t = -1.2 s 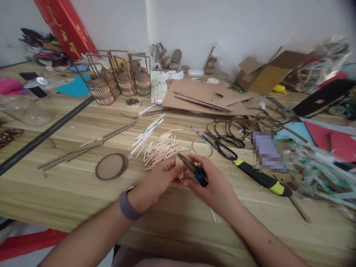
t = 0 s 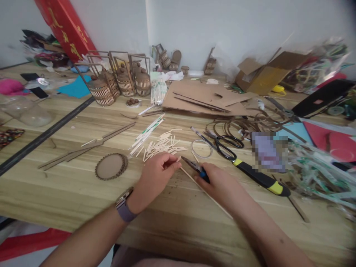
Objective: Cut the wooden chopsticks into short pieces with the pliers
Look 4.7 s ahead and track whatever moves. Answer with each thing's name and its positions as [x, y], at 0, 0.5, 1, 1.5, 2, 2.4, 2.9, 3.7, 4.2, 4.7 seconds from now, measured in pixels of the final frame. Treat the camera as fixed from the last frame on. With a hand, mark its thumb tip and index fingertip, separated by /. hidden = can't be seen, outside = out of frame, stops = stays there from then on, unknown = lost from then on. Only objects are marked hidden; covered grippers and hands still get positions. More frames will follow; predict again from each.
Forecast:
blue-handled pliers: [200, 171] [193, 180] [209, 170] [220, 158] [225, 156] [235, 157] [204, 182] [208, 168] [201, 171] [228, 192]
long wooden chopstick: [205, 191] [192, 179] [208, 188] [207, 163] [187, 149] [160, 131] [181, 144] [175, 145] [183, 150] [191, 156]
short wooden chopstick piece: [178, 159] [174, 155] [177, 157] [197, 187] [185, 179] [173, 169] hidden hidden hidden hidden
left hand: [179, 162]/[179, 162] [177, 157]/[177, 157] [179, 159]/[181, 160] [204, 192]/[203, 200] [191, 168]/[192, 177] [174, 149]/[174, 155] [192, 170]/[191, 179] [187, 160]/[186, 165] [195, 168]/[194, 176] [195, 175]/[195, 179]
right hand: [199, 177]/[198, 177] [204, 184]/[197, 183] [207, 179]/[207, 182] [207, 157]/[207, 158] [210, 154]/[209, 151] [228, 151]/[227, 147] [196, 185]/[193, 183] [190, 179]/[197, 167] [187, 181]/[193, 170] [224, 203]/[218, 201]

